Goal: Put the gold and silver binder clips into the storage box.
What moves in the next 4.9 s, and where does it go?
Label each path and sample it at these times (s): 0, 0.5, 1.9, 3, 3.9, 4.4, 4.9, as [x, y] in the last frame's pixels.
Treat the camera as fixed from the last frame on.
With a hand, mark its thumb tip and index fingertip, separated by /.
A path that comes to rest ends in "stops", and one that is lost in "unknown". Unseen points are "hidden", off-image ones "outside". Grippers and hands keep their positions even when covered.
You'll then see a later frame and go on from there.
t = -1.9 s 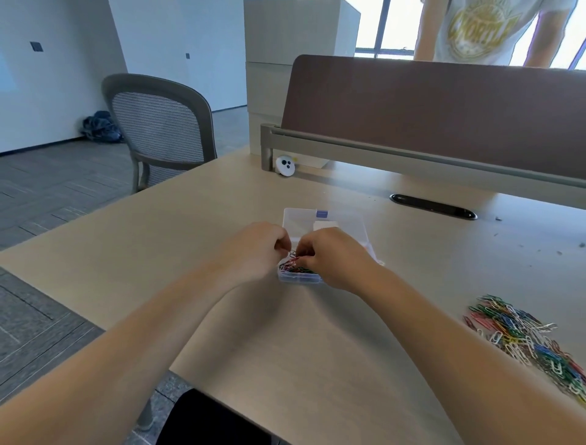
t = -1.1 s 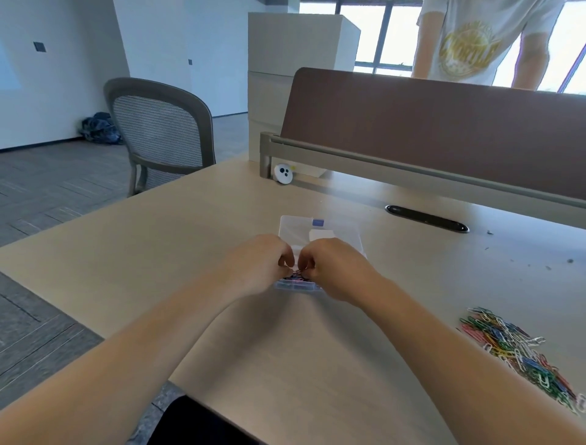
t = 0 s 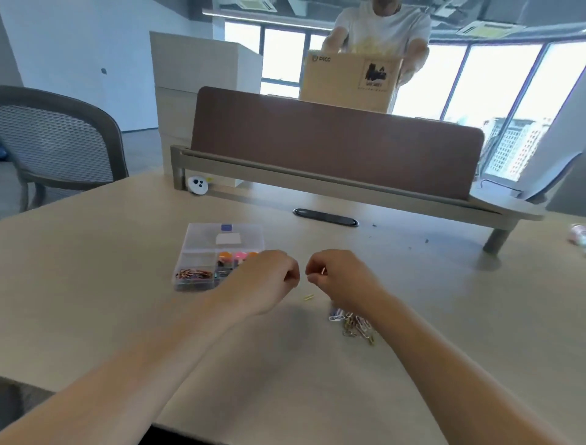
pile of colored paper clips: [353, 323] [374, 312] [373, 320] [377, 324] [368, 315] stops
small bunch of paper clips: hidden hidden hidden [368, 304] [362, 296] [283, 267] [215, 245]
left hand: [295, 275]/[297, 283] [355, 311]/[353, 303] [357, 331]/[331, 302] [363, 301]/[362, 295] [354, 296]/[351, 289] [275, 265]/[273, 263] [202, 250]/[200, 246]
right hand: [314, 274]/[309, 276] [381, 302]/[374, 290] [389, 346]/[405, 316] [382, 303]/[371, 300] [378, 300]/[378, 303] [300, 270]/[299, 274] [230, 245]/[230, 250]

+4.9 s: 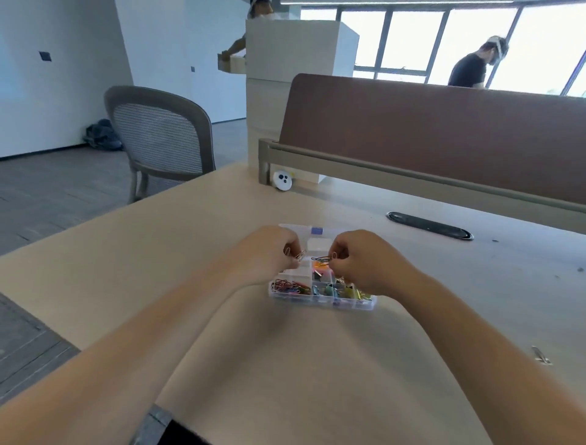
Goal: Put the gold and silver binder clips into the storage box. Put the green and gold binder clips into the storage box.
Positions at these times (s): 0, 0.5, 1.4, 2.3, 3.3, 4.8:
pile of colored paper clips: [517, 376] [517, 376] [517, 376] [517, 376] [517, 376] [559, 407]
small bunch of paper clips: [316, 258] [312, 262] [287, 263] [291, 284] hidden hidden
left hand: [300, 260]/[299, 256] [294, 264]/[303, 262] [268, 246]/[277, 251] [283, 257]/[292, 259] [474, 317]/[461, 314] [534, 384]/[544, 369]
right hand: [333, 259]/[332, 264] [326, 259]/[326, 263] [295, 260]/[294, 262] [301, 262]/[299, 265] [475, 319]/[470, 319] outside/[551, 371]

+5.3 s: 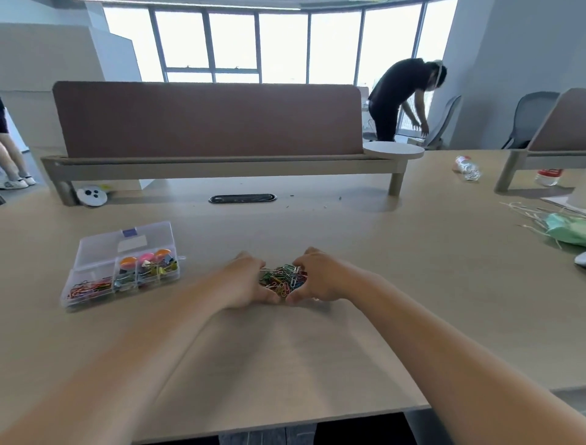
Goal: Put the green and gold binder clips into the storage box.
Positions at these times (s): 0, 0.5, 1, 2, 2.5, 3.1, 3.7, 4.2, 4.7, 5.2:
pile of colored paper clips: [282, 279] [284, 286] [289, 285] [271, 274] stops
small bunch of paper clips: hidden [282, 270] [285, 263] [158, 257] [95, 261] [98, 263] [91, 288] hidden hidden hidden
left hand: [282, 297]/[263, 265] [275, 270]/[275, 268] [278, 262]/[278, 262] [146, 256]/[143, 261] [86, 261]/[85, 264] [77, 268]/[96, 263] [65, 263]/[74, 261] [51, 265]/[70, 263] [75, 257]/[93, 256] [211, 253]/[219, 255]
right hand: [284, 300]/[294, 267] [293, 270]/[289, 265] [295, 257]/[293, 259] [175, 252]/[173, 254] [112, 253]/[110, 256] [101, 259]/[102, 259] [92, 263]/[87, 265] [90, 268]/[79, 267] [114, 254]/[110, 256] [235, 251]/[234, 250]

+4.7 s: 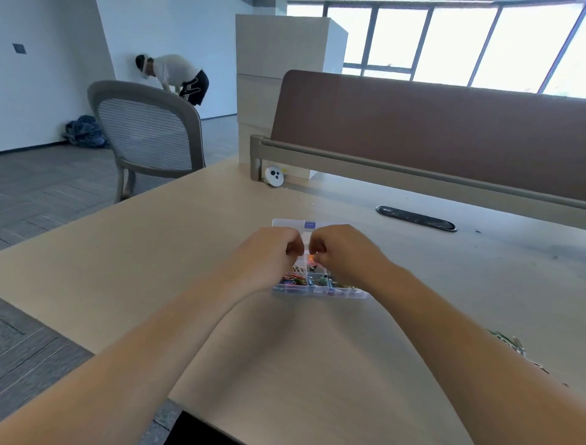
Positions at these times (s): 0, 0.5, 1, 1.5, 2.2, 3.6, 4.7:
pile of colored paper clips: [511, 345] [511, 345] [546, 383] [515, 367] [506, 364] [508, 363] [507, 352]
small bunch of paper clips: hidden hidden hidden hidden hidden [514, 352] [502, 328]
left hand: [291, 246]/[303, 249] [444, 300]/[446, 303] [539, 412]/[512, 366] [503, 350]/[491, 332] [493, 334]/[502, 332] [502, 350]/[504, 348] [492, 319]/[489, 320]
right hand: [315, 251]/[309, 251] [469, 306]/[462, 302] [574, 437]/[575, 380] [562, 383]/[550, 368] [545, 351]/[513, 341] [529, 361]/[519, 349] [518, 335]/[522, 334]

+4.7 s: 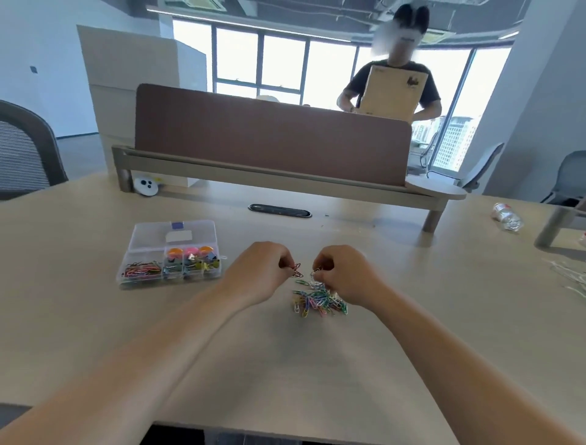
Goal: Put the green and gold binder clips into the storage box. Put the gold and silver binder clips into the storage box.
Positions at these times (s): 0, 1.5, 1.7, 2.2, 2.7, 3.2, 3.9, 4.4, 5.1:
small bunch of paper clips: [302, 271] [141, 254] [140, 255] [136, 259] [137, 266] [142, 269] hidden hidden hidden
left hand: [293, 265]/[294, 267] [133, 254]/[137, 255] [132, 256]/[135, 256] [126, 254]/[132, 255] [127, 255]/[127, 256] [130, 253]/[132, 254] [144, 238]/[147, 244] [274, 264]/[273, 270] [307, 299]/[311, 287]
right hand: [314, 274]/[315, 273] [142, 247]/[141, 244] [143, 251]/[139, 247] [141, 255]/[131, 250] [149, 252]/[140, 251] [149, 255]/[146, 258] [170, 243]/[160, 249] [290, 264]/[288, 266] [322, 304]/[337, 293]

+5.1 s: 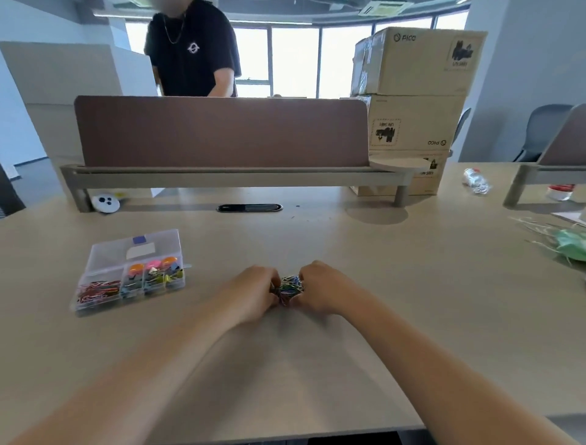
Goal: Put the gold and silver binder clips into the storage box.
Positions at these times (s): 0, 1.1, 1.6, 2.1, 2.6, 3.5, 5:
pile of colored paper clips: [289, 287] [289, 294] [293, 300] [284, 293] stops
small bunch of paper clips: hidden [289, 284] [289, 282] [280, 269] [217, 256] [96, 252] [102, 282]
left hand: [275, 295]/[279, 282] [284, 290]/[283, 289] [282, 280]/[284, 280] [277, 267]/[275, 269] [221, 249]/[220, 252] [95, 246]/[95, 251] [85, 256]/[95, 258]
right hand: [289, 298]/[305, 284] [299, 289]/[294, 283] [300, 275]/[296, 277] [300, 270]/[299, 271] [249, 253]/[250, 257] [123, 251]/[121, 255] [111, 258]/[110, 258]

